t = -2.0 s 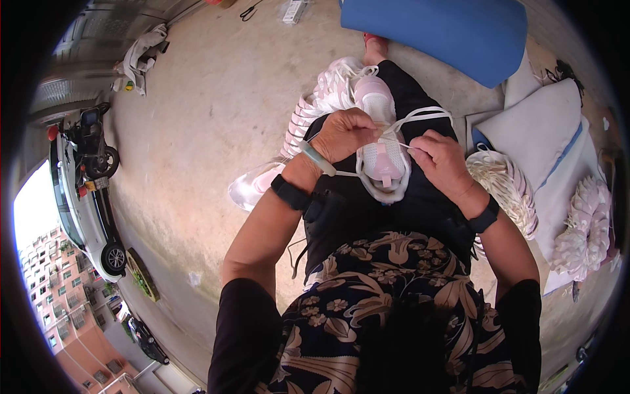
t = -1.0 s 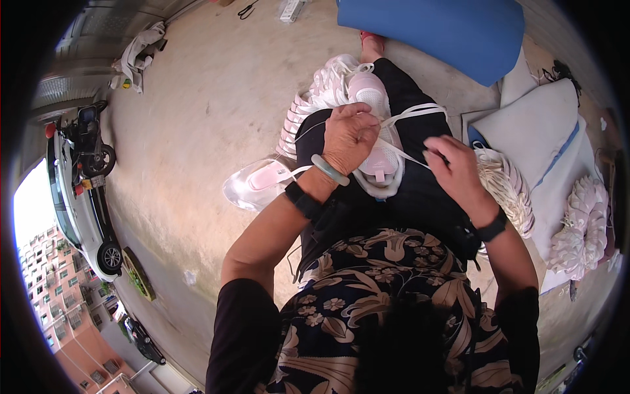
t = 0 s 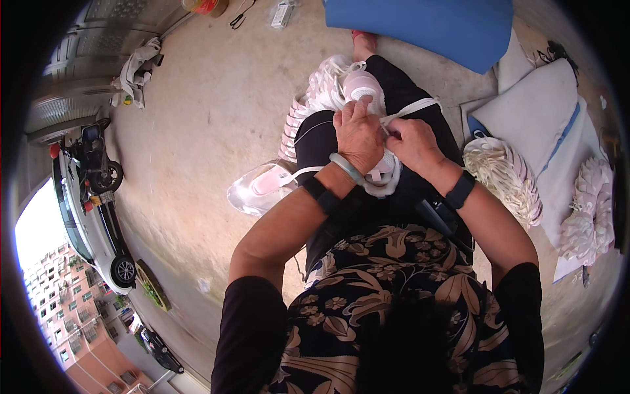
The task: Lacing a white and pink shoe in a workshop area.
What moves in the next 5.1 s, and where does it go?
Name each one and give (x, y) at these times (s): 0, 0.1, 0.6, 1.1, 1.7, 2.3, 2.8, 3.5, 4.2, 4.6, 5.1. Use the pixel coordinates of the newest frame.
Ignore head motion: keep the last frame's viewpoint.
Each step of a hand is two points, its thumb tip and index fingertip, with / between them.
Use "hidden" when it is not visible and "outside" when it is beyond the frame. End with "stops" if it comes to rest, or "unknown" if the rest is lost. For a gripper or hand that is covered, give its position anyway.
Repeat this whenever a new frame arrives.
white shoelace: (386, 124) (384, 125) (360, 134) (367, 131) (370, 131) (369, 133) (370, 133) (367, 129) (364, 134) stops
left hand: (376, 135)/(376, 125) (369, 133)/(370, 129) (230, 219)/(227, 214) (339, 142)/(336, 135) (349, 145)/(346, 147) (348, 151)/(342, 154) (348, 151)/(341, 154) (307, 155)/(304, 155) (282, 198)/(278, 199) (274, 183)/(269, 190) (277, 173)/(273, 177)
right hand: (390, 139)/(393, 136) (389, 139)/(394, 136) (387, 136)/(400, 133) (389, 117)/(383, 111) (402, 107)/(398, 102) (386, 125)/(392, 125) (385, 121)/(394, 126) (381, 112)/(385, 118) (377, 126)/(385, 125) (385, 136)/(392, 132) (385, 138)/(394, 136)

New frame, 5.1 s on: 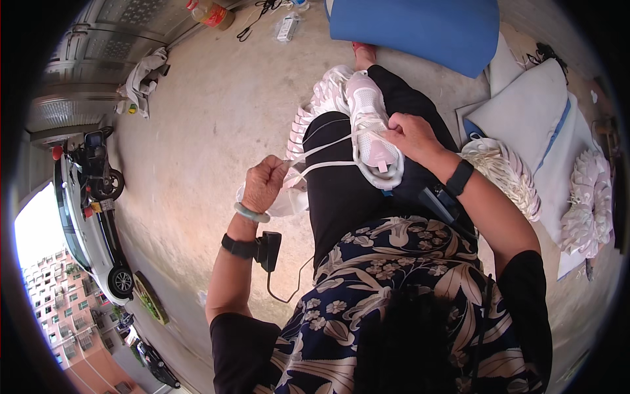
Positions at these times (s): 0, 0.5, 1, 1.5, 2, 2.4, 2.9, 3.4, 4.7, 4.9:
left hand: (287, 168)/(283, 172) (347, 146)/(349, 130) (334, 133)/(336, 131) (323, 152)/(322, 151) (217, 186)/(217, 185) (244, 176)/(246, 184) (355, 138)/(355, 145) (333, 130)/(340, 128) (335, 131)/(333, 136) (340, 133)/(337, 136)
right hand: (387, 135)/(396, 133) (390, 145)/(398, 137) (400, 145)/(402, 139) (436, 136)/(436, 135) (544, 140)/(544, 135) (499, 135)/(500, 144) (390, 131)/(389, 132) (400, 117)/(400, 118) (393, 125)/(396, 123) (391, 125)/(396, 122)

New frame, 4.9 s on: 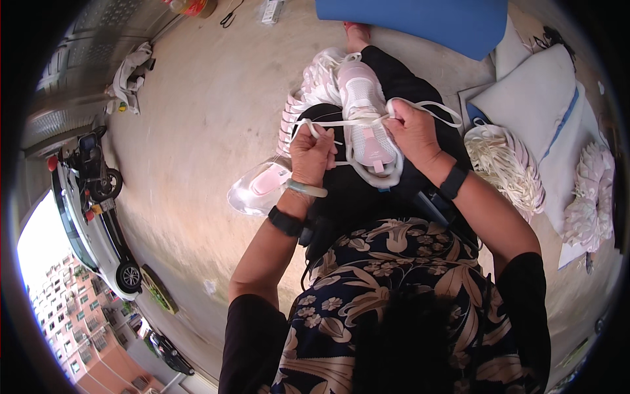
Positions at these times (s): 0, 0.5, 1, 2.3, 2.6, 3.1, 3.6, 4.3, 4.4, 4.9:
white shoelace: (365, 121) (367, 120) (371, 120) (368, 120) (383, 121) (379, 124) (376, 125) (385, 126) (385, 120) (384, 119)
left hand: (331, 130)/(327, 133) (339, 118)/(338, 120) (350, 120)/(341, 120) (351, 141)/(350, 125) (354, 140)/(351, 125) (336, 118)/(330, 105) (339, 120)/(348, 119) (363, 128)/(366, 122) (371, 131)/(375, 127) (374, 132)/(375, 125)
right hand: (388, 118)/(394, 115) (390, 129)/(401, 124) (385, 139)/(399, 125) (391, 136)/(391, 136) (527, 170)/(529, 171) (460, 146)/(454, 134) (410, 141)/(408, 133) (419, 152)/(417, 130) (396, 148)/(395, 121) (391, 141)/(392, 125)

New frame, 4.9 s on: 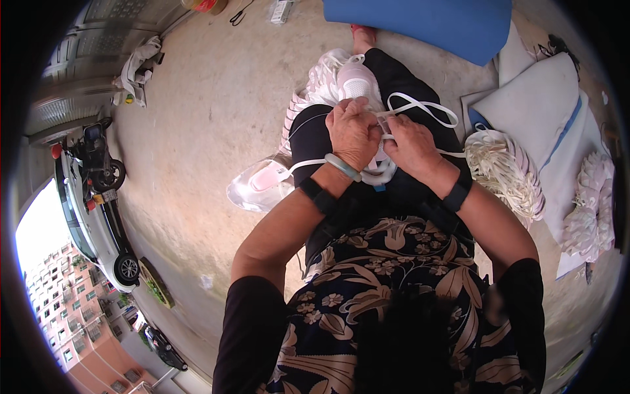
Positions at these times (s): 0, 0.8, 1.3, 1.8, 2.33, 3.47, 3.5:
white shoelace: (384, 118) (368, 127) (365, 129) (368, 128) (365, 135) (375, 138) (377, 136)
left hand: (373, 131)/(375, 124) (273, 161)/(274, 162) (289, 159)/(286, 151) (340, 141)/(337, 140) (317, 168)/(314, 174) (349, 138)/(351, 133) (357, 139)/(360, 132)
right hand: (390, 139)/(391, 124) (396, 139)/(388, 117) (395, 119)/(400, 111) (389, 107)/(385, 114) (396, 118)/(393, 120) (458, 55)/(433, 46) (474, 51)/(449, 39)

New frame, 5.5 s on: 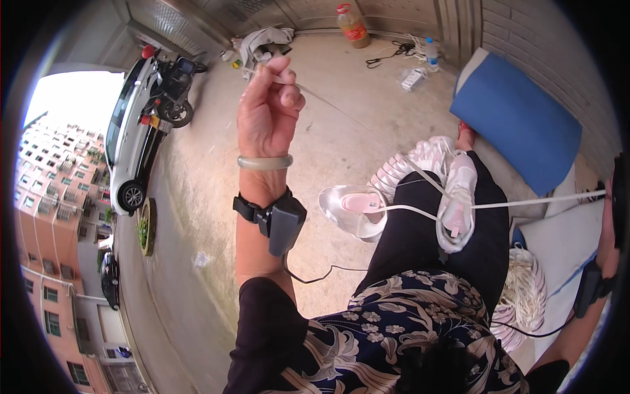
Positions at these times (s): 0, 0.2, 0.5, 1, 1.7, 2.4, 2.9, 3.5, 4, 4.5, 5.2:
white shoelace: (457, 201) (457, 201) (459, 201) (461, 203) (462, 201) (459, 200) (460, 198) (462, 199) (463, 210) (464, 206) (472, 208)
left hand: (259, 72)/(280, 66) (265, 72)/(283, 68) (412, 166)/(416, 179) (456, 211)/(458, 209) (446, 207)/(444, 205) (445, 209)/(452, 206) (447, 207)/(453, 203) (448, 210)/(451, 205) (442, 210)/(444, 201) (442, 210)/(448, 204) (438, 200)/(442, 196)

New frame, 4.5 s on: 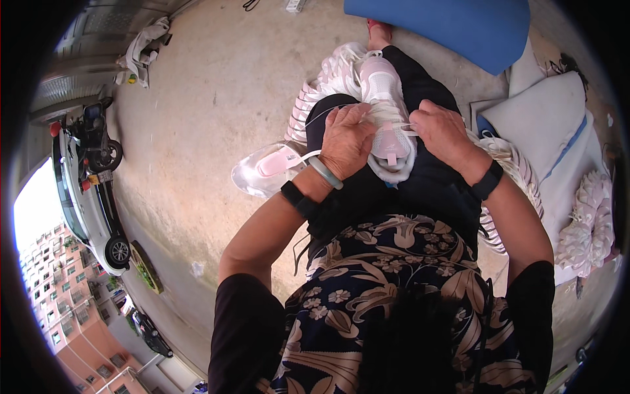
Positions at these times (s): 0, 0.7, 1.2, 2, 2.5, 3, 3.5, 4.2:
left hand: (368, 139)/(374, 129) (359, 129)/(362, 122) (371, 131)/(376, 119) (371, 118)/(374, 109) (364, 117)/(377, 103) (366, 120)/(376, 110) (369, 107)/(375, 104) (374, 122)/(375, 106)
right hand: (423, 124)/(423, 126) (514, 124)/(513, 117) (512, 120)/(512, 113) (426, 118)/(424, 110) (422, 130)/(428, 128) (422, 129)/(427, 129) (420, 128)/(424, 128) (454, 114)/(459, 118)

